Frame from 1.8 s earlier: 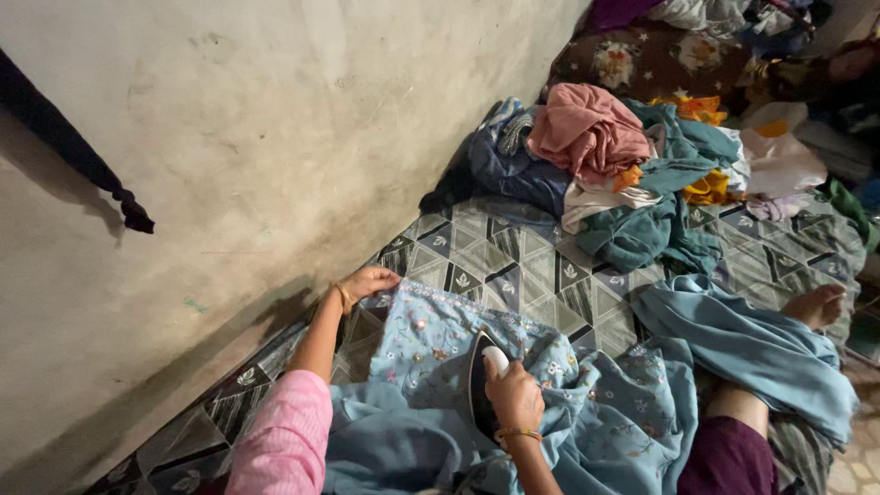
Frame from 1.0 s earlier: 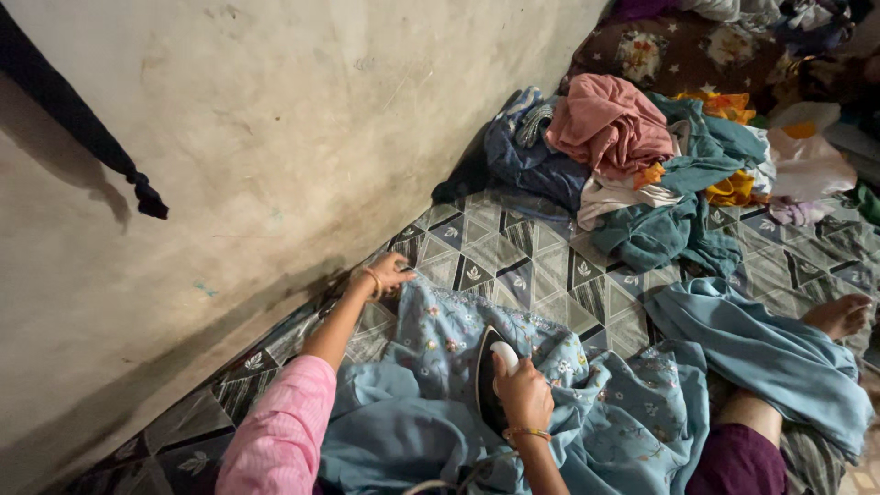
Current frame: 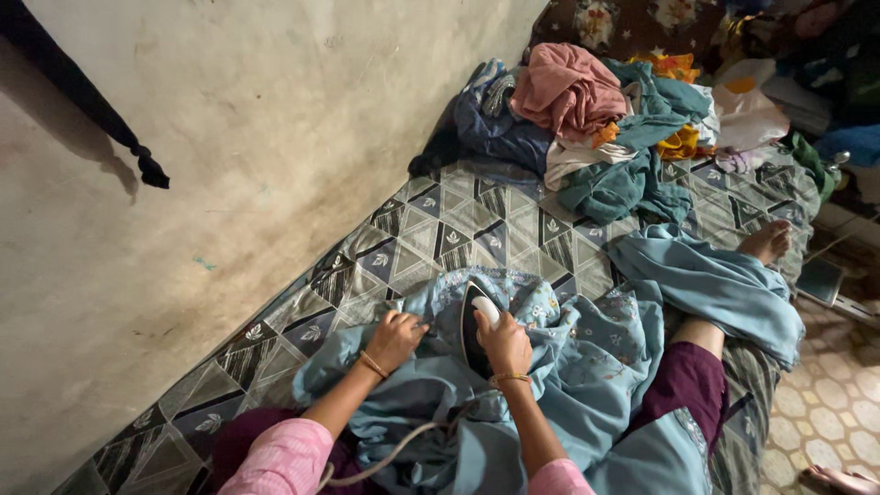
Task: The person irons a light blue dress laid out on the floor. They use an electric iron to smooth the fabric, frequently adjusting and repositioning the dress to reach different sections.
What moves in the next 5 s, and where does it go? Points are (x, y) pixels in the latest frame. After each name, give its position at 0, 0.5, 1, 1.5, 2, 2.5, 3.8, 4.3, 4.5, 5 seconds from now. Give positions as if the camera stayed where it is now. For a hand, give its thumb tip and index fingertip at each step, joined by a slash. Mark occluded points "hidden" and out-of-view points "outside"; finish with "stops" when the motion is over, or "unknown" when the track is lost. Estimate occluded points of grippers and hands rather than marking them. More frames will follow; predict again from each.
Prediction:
black and white electric iron: (480, 327) (475, 328) (474, 331) (476, 329) (478, 329) (457, 330) (310, 251) (265, 292) (275, 286) (325, 279)
light blue embroidered dress: (529, 374) (520, 381) (520, 384) (515, 384) (500, 396) (493, 396) (513, 369) stops
left hand: (420, 336)/(425, 328) (431, 327)/(432, 306) (430, 333)/(439, 323) (423, 332)/(424, 320) (407, 315)/(401, 286) (385, 371)/(377, 360) (406, 311)/(395, 305) (412, 314)/(398, 305) (411, 313)/(397, 303) (400, 300)/(388, 281)
right hand: (478, 313)/(498, 323) (473, 317)/(493, 327) (473, 320)/(492, 327) (474, 320)/(493, 328) (473, 321)/(493, 327) (451, 324)/(472, 327) (314, 273)/(326, 263) (272, 303)/(284, 287) (277, 299)/(296, 279) (364, 288)/(368, 265)

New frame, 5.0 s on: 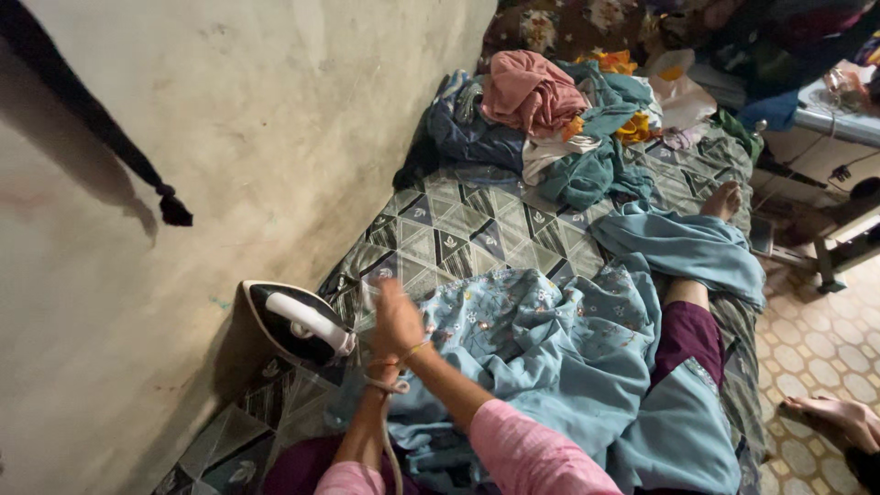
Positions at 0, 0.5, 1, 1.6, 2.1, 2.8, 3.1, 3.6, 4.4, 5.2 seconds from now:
light blue embroidered dress: (529, 364) (504, 373) (511, 372) (579, 382) (577, 372) (595, 57) (515, 199) (469, 284) (443, 288) (455, 288)
left hand: (410, 315)/(393, 299) (381, 355)/(381, 353) (317, 381)/(312, 390) (502, 387)/(474, 330) (485, 351)/(471, 332) (421, 53)/(442, 25) (400, 246)/(398, 247) (420, 350)/(425, 347) (462, 315)/(459, 308) (420, 240)/(397, 223)
right hand: (376, 309)/(375, 286) (487, 264)/(492, 267) (642, 238)/(641, 232) (774, 233)/(769, 224) (778, 237)/(776, 232) (840, 129)/(837, 132) (682, 296)/(674, 293) (583, 380)/(583, 379) (552, 273)/(566, 281) (563, 235)/(584, 224)

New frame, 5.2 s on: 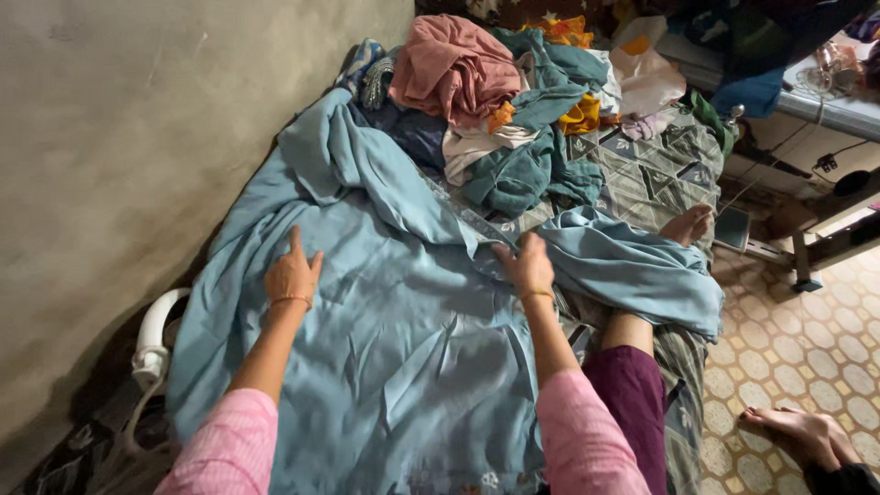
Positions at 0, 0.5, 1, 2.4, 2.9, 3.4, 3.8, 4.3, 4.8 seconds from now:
black and white electric iron: (162, 337) (162, 337) (162, 337) (154, 361) (357, 364) (382, 393) (389, 403) (388, 316) (364, 335)
light blue embroidered dress: (371, 309) (381, 298) stops
left hand: (324, 256)/(297, 234) (315, 221)/(302, 211) (362, 365)/(344, 330) (166, 346)/(119, 341) (360, 345)/(338, 344) (311, 376)/(290, 347) (304, 390)/(290, 341) (297, 375)/(281, 335) (305, 380)/(292, 344)
right hand: (499, 252)/(526, 239) (519, 222)/(526, 216) (457, 340)/(475, 313) (461, 432)/(501, 401) (471, 453)/(514, 416) (396, 391)/(430, 355) (390, 381)/(398, 347) (396, 303)/(403, 273) (373, 321)/(379, 288)

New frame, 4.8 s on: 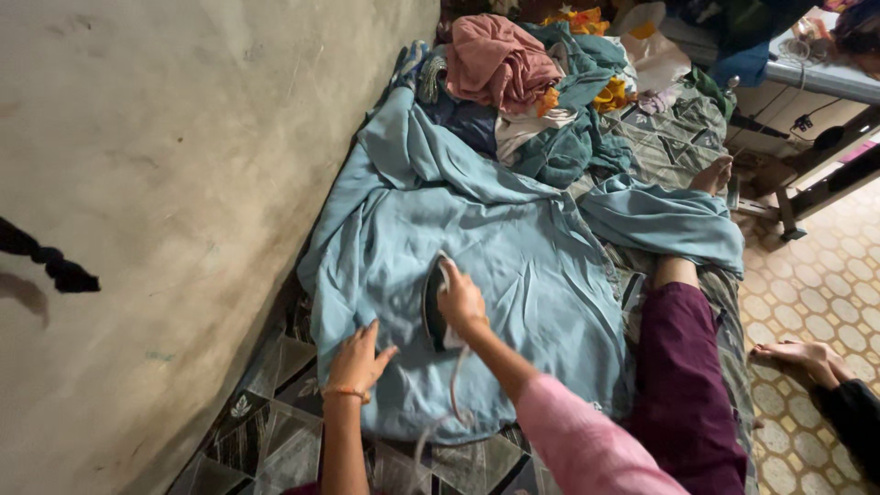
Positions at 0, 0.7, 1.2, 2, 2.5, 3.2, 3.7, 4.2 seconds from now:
black and white electric iron: (440, 302) (402, 316) (479, 313) (518, 283) (544, 364) (518, 326) (503, 256) (555, 296)
left hand: (395, 348)/(374, 320) (387, 363)/(367, 343) (403, 368)/(375, 343) (408, 358)/(381, 323) (416, 345)/(394, 315) (411, 347)/(393, 317) (410, 343)/(391, 314) (550, 383)/(543, 379)
right hand: (444, 290)/(445, 261) (406, 307)/(400, 280) (484, 302)/(485, 274) (526, 268)/(528, 244) (547, 353)/(549, 319) (519, 309)/(525, 281) (505, 235)/(505, 216) (557, 275)/(555, 250)

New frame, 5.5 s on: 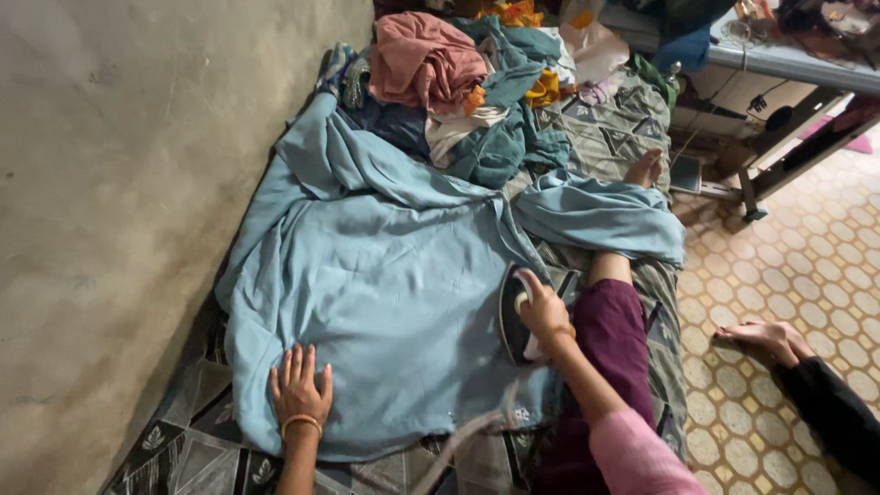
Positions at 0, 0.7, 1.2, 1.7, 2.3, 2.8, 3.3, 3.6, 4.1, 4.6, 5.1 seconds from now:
black and white electric iron: (521, 315) (504, 255) (479, 261) (455, 320) (422, 303) (413, 344) (393, 311) (414, 384) (425, 322) (434, 294) (483, 357)
right hand: (527, 301)/(523, 271) (506, 244)/(507, 217) (482, 245)/(479, 219) (455, 306)/(452, 276) (424, 288)/(417, 261) (418, 330)/(411, 300) (394, 296)/(392, 266) (415, 372)/(411, 338) (424, 308)/(426, 279) (432, 277)/(437, 251) (482, 340)/(489, 310)

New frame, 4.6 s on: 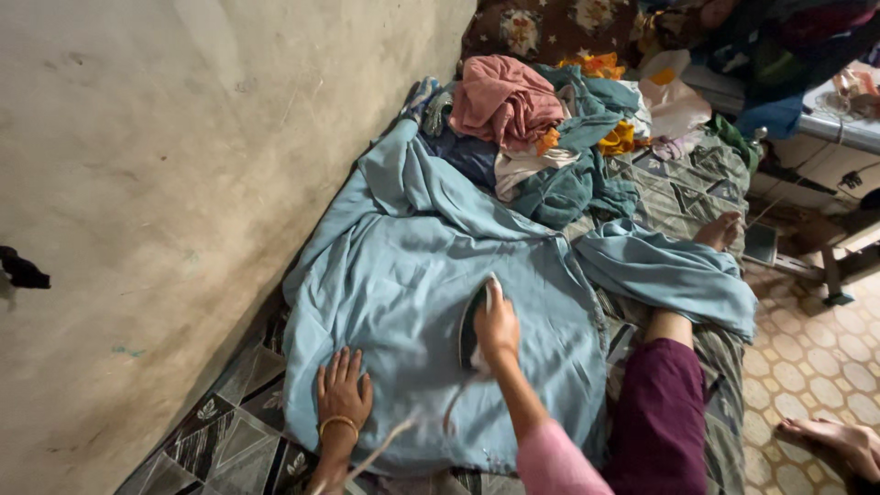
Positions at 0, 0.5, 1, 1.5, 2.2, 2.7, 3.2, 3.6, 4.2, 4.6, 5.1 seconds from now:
black and white electric iron: (483, 323) (523, 396) (529, 320) (554, 351) (536, 386) (475, 394) (459, 373) (512, 451) (579, 366) (602, 380) (594, 373)
left hand: (365, 376)/(356, 350) (367, 376)/(358, 351) (366, 375)/(356, 349) (367, 376)/(357, 350) (368, 377)/(358, 353) (369, 379)/(359, 353) (370, 374)/(358, 348) (387, 400)/(378, 377) (464, 423)/(462, 408) (473, 419)/(472, 413) (524, 470)/(525, 444)
right hand: (483, 306)/(492, 281) (525, 379)/(536, 349) (536, 302)/(546, 280) (560, 335)/(574, 312) (541, 369)/(552, 344) (478, 373)/(484, 347) (460, 357)/(457, 331) (514, 429)/(511, 395) (591, 357)/(604, 327) (613, 366)/(626, 338) (606, 362)/(621, 335)

